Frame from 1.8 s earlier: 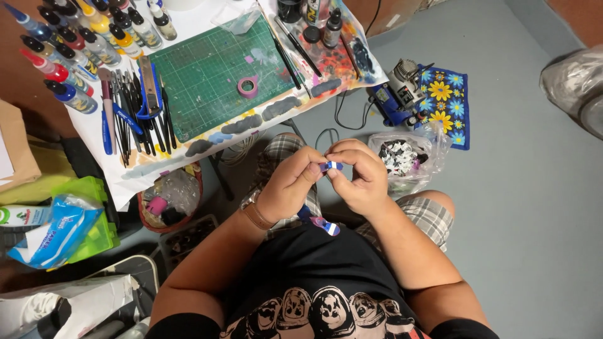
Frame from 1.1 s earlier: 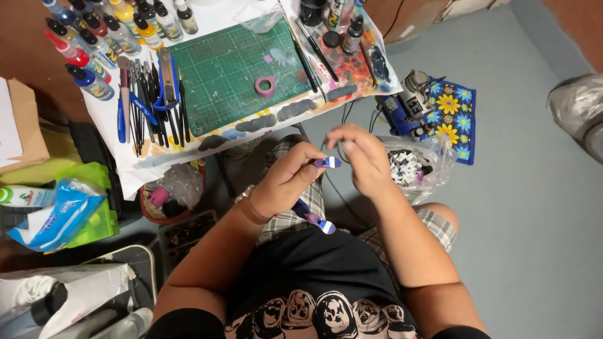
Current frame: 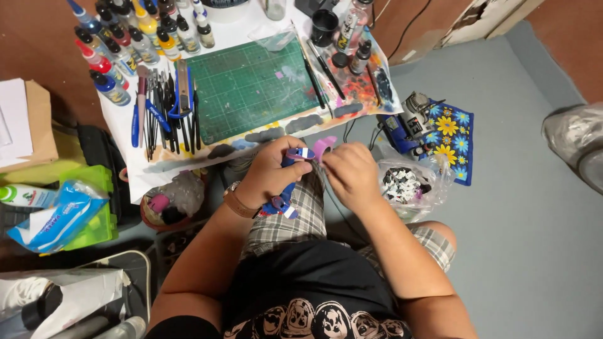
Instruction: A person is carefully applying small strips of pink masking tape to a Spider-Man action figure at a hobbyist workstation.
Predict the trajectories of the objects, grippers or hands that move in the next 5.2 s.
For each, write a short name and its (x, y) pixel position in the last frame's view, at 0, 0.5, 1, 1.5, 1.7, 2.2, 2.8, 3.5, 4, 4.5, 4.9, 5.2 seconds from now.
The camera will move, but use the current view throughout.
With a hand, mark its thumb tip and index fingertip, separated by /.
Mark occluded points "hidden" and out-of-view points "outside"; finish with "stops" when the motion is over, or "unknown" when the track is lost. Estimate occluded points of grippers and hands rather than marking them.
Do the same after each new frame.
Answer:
Spider-Man action figure: (285, 188) (282, 198) (287, 208) (286, 210) (281, 208) (281, 213) (275, 210) (276, 203) (273, 206) (307, 215) (335, 177) (341, 168)
pink masking tape roll: (323, 148) (318, 159) (316, 166) (306, 163) (306, 164) (306, 167) (307, 170) (313, 112) (277, 98) stops
strip of pink masking tape: hidden hidden (324, 167) (334, 175) (335, 171) (340, 162) (347, 148) (342, 86) (363, 100) (388, 117) (412, 198) (393, 209)
left hand: (308, 164)/(307, 155) (316, 176)/(311, 166) (314, 178)/(309, 171) (312, 182)/(306, 170) (310, 188)/(309, 175) (310, 184)/(303, 180) (305, 173)/(310, 162) (297, 167)/(301, 148) (291, 175)/(292, 179) (308, 187)/(319, 193) (340, 195)/(343, 194) (357, 191)/(352, 193)
right hand: (323, 162)/(320, 156) (343, 152)/(333, 146) (335, 158)/(332, 162) (351, 173)/(353, 172) (360, 172)/(378, 150) (314, 180)/(317, 178) (344, 162)/(355, 135) (323, 108)/(348, 73) (281, 96)/(284, 55) (389, 126)/(389, 105) (416, 200)/(415, 193) (390, 207)/(404, 173)

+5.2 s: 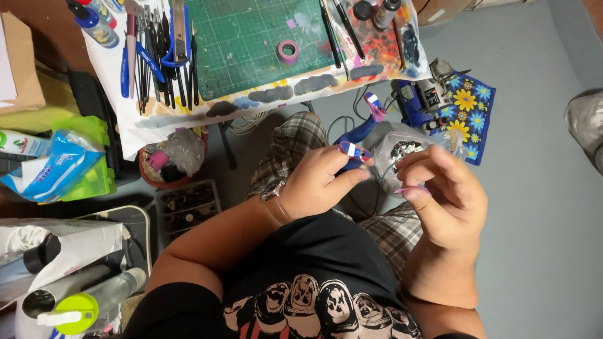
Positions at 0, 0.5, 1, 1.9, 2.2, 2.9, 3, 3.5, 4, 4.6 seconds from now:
Spider-Man action figure: (356, 139) (341, 125) (333, 129) (340, 134) (340, 134) (342, 134) (343, 134) (345, 135) (343, 139) (346, 142)
strip of pink masking tape: (411, 190) (391, 163) (364, 172) (368, 172) (369, 172) (370, 172) (371, 172) hidden hidden (377, 180)
left hand: (372, 168)/(365, 168) (352, 146)/(348, 154) (354, 167)/(377, 148) (361, 167)/(385, 146) (361, 166)/(383, 147) (355, 162)/(378, 148) (356, 163)/(379, 148) (355, 163)/(379, 149) (360, 173)/(378, 157) (353, 175)/(369, 156)
right hand: (406, 188)/(430, 151) (392, 161)/(391, 158) (371, 174)/(397, 147) (370, 176)/(388, 163) (370, 175)/(387, 162) (369, 173)/(389, 167) (369, 173)/(390, 167) (367, 170)/(388, 168) (367, 176)/(384, 169) (369, 174)/(389, 172)

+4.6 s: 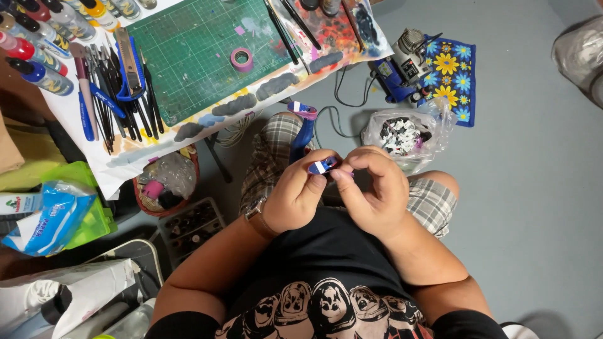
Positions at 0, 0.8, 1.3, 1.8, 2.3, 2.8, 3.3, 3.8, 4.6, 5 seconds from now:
Spider-Man action figure: (305, 141) (306, 143) (306, 144) (306, 143) (310, 145) (314, 146) (325, 150) (326, 154) (336, 160) (337, 165)
strip of pink masking tape: (343, 173) (339, 172) (340, 174) (343, 174) (334, 174) (332, 176) (338, 182) (340, 187) (351, 189) (349, 194)
left hand: (320, 173)/(334, 150) (323, 178)/(340, 160) (322, 179)/(342, 168) (335, 176)/(344, 170) (324, 174)/(335, 176) (324, 174)/(334, 180) (331, 175)/(340, 189) (334, 186)/(337, 197) (342, 196)/(342, 179) (339, 190)/(338, 180)
right hand: (335, 169)/(352, 163) (334, 172)/(355, 164) (335, 176)/(357, 169) (337, 175)/(358, 160) (336, 171)/(339, 174) (335, 170)/(338, 175) (335, 185)/(341, 145) (343, 181)/(348, 164) (344, 192)/(348, 183) (341, 195)/(345, 189)

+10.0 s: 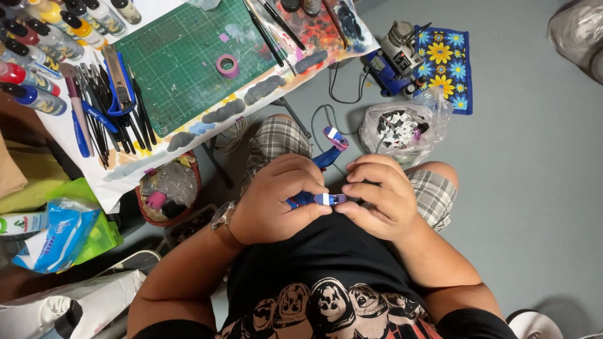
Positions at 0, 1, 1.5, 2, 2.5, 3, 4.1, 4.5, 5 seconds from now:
left hand: (330, 203)/(324, 193) (331, 205)/(323, 196) (324, 206)/(319, 194) (323, 204)/(315, 190) (319, 193)/(313, 194) (328, 211)/(329, 187) (321, 199)/(321, 181) (327, 201)/(320, 190) (324, 197)/(317, 189)

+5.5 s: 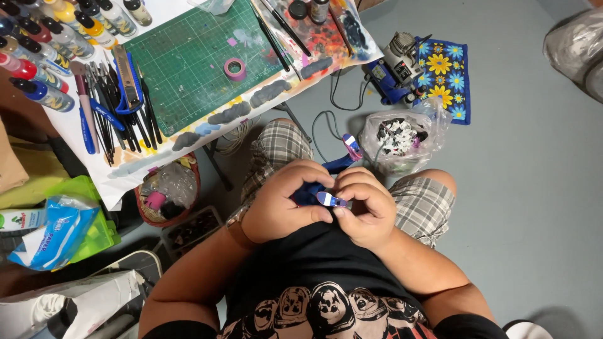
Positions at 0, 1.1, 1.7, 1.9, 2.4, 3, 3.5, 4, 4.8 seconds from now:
Spider-Man action figure: (333, 170) (309, 165) (252, 173) (249, 176) (249, 171) (244, 172) (238, 184) (266, 191) (346, 196)
pink masking tape roll: (235, 70) (235, 70) (235, 70) (235, 70) (235, 70) (235, 70) (232, 73) (333, 87) (442, 129)
strip of pink masking tape: (343, 203) (309, 181) (231, 178) (228, 179) (230, 172) (219, 173) (212, 177) (295, 145) (401, 181)
left hand: (334, 217)/(330, 182) (317, 187)/(310, 182) (250, 180)/(246, 186) (247, 181)/(243, 186) (245, 174)/(244, 180) (236, 175)/(237, 181) (230, 174)/(225, 176) (295, 165)/(287, 164) (400, 184)/(386, 186)
right hand: (333, 206)/(338, 198) (362, 184)/(360, 176) (292, 88)/(288, 82) (257, 85)/(250, 75) (252, 81)/(243, 65) (257, 76)/(249, 68) (244, 87)/(237, 79) (339, 100)/(338, 93) (442, 142)/(447, 138)

